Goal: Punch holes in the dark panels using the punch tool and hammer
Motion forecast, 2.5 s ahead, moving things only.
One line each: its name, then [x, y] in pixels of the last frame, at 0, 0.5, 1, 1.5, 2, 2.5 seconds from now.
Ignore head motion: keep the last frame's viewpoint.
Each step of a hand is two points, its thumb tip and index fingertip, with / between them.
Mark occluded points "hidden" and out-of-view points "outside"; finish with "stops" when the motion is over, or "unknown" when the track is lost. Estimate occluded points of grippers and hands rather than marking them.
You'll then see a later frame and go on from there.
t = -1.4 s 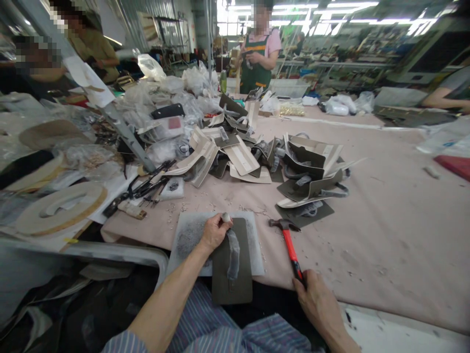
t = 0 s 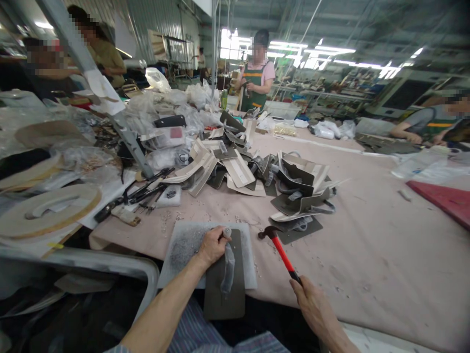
claw hammer with red and black handle: [284, 258] [294, 269] [294, 269] [291, 263] [291, 264] [250, 241]
metal punch tool: [227, 234] [217, 224] [211, 224] [218, 228] [221, 229] [224, 234]
left hand: [228, 238]/[230, 238] [223, 224]/[221, 227] [218, 226]/[215, 228] [224, 231]/[224, 231] [224, 234]/[225, 234] [224, 236]/[226, 237]
right hand: [294, 280]/[296, 289] [230, 271]/[220, 262] [223, 260]/[224, 247] [272, 262]/[278, 255] [288, 269]/[291, 270] [257, 244]/[261, 252]

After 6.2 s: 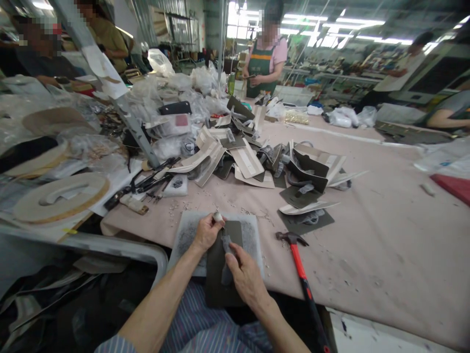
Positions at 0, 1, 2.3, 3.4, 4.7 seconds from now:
claw hammer with red and black handle: [299, 265] [294, 262] [297, 218] [296, 260] [295, 257]
metal punch tool: [218, 219] [223, 221] [227, 227] [214, 213] [220, 217]
left hand: [224, 222]/[225, 220] [227, 225]/[227, 223] [227, 230]/[230, 230] [220, 213]/[217, 218] [226, 221]/[226, 219]
right hand: [232, 253]/[230, 245] [287, 260]/[289, 265] [280, 231]/[278, 238] [228, 262]/[223, 263] [293, 263]/[299, 260]

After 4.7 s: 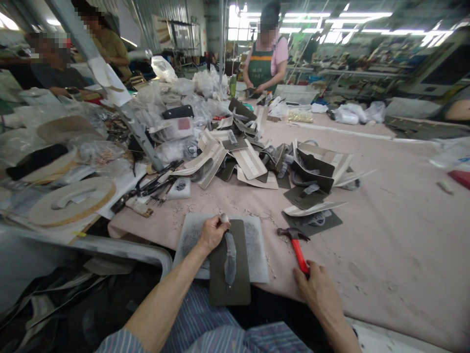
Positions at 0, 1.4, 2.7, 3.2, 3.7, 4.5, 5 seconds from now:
claw hammer with red and black handle: [301, 260] [338, 190] [304, 264] stops
metal punch tool: [223, 220] [230, 224] [211, 216] [214, 216] [215, 217] [214, 222] [219, 221]
dark panel with wrapped handle: [230, 263] [230, 263] [247, 226] hidden hidden hidden hidden
dark panel with wrapped handle: [311, 208] [311, 208] [311, 208] [311, 208] [312, 212] [234, 268] [226, 264]
left hand: [228, 223]/[229, 222] [230, 229]/[232, 229] [214, 218]/[216, 222] [220, 217]/[217, 221] [222, 218]/[218, 221] [221, 223]/[221, 224] [225, 223]/[225, 224]
right hand: [299, 266]/[305, 263] [295, 220]/[293, 226] [259, 218]/[253, 209] [288, 202]/[292, 203] [324, 203]/[323, 208] [249, 249]/[242, 246] [226, 262]/[223, 247]

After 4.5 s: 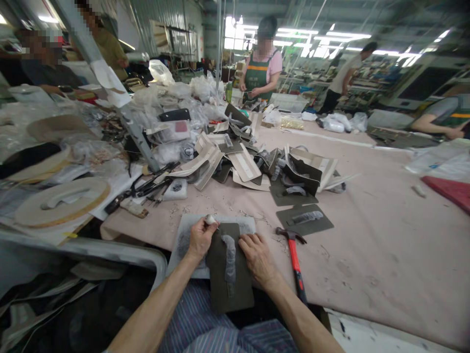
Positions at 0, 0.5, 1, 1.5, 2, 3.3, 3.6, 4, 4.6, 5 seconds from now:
claw hammer with red and black handle: [295, 261] [295, 261] [295, 261] [295, 258] [274, 229] [291, 260] stops
metal punch tool: [211, 222] [216, 220] [217, 221] [221, 224] [224, 225] [221, 225] [210, 213] [208, 211] [216, 218] [215, 221]
dark panel with wrapped handle: [230, 267] [222, 261] [222, 262] [223, 263] [223, 263] [222, 264] [232, 247] [223, 254] [224, 267] [222, 264]
left hand: [217, 222]/[217, 224] [221, 223]/[221, 224] [223, 224]/[222, 224] [226, 227]/[224, 227] [224, 229]/[227, 230] [227, 226]/[223, 229] [219, 213]/[217, 217] [214, 212]/[211, 216] [222, 221]/[220, 222] [221, 224]/[221, 223]
right hand: [244, 248]/[238, 245] [222, 260]/[219, 246] [217, 266]/[216, 248] [286, 265]/[291, 262] [269, 242]/[269, 251] [231, 268]/[223, 261] [226, 256]/[225, 258] [233, 256]/[236, 257] [225, 246]/[225, 244] [227, 248]/[227, 243]

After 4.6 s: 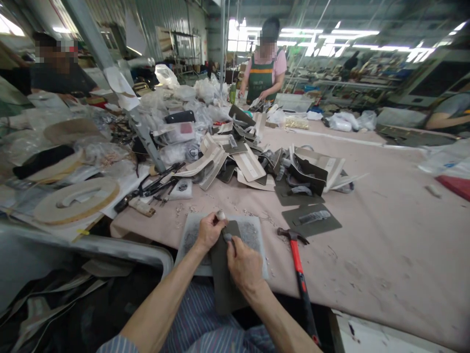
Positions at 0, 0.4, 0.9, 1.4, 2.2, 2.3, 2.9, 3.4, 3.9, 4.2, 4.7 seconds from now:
claw hammer with red and black handle: [297, 261] [297, 261] [297, 261] [261, 225] [282, 244] [289, 247] [292, 256] stops
metal punch tool: [220, 218] [220, 220] [222, 222] [226, 225] [226, 228] [227, 227] [206, 219] [214, 219] [212, 216] [209, 217] [206, 218]
dark panel with wrapped handle: [229, 267] [227, 264] [228, 265] [228, 265] [228, 265] [228, 265] [250, 245] hidden hidden hidden hidden
dark panel with wrapped handle: [312, 219] [312, 219] [312, 219] [312, 219] [312, 219] [312, 219] [312, 219] [312, 218] [312, 216] [310, 218] [239, 261]
left hand: [226, 220]/[224, 222] [225, 224]/[225, 223] [226, 227]/[227, 225] [226, 230]/[228, 230] [227, 231]/[227, 233] [227, 231]/[227, 232] [213, 218]/[212, 223] [219, 220]/[215, 222] [218, 217]/[213, 221] [218, 218]/[213, 221] [214, 217]/[211, 221]
right hand: [230, 246]/[230, 243] [232, 247]/[232, 242] [294, 267]/[299, 266] [260, 237]/[262, 243] [283, 250]/[284, 258] [288, 253]/[289, 257] [259, 231]/[254, 233] [214, 242]/[217, 234] [334, 214]/[340, 215] [316, 201]/[320, 206] [244, 249]/[245, 226]

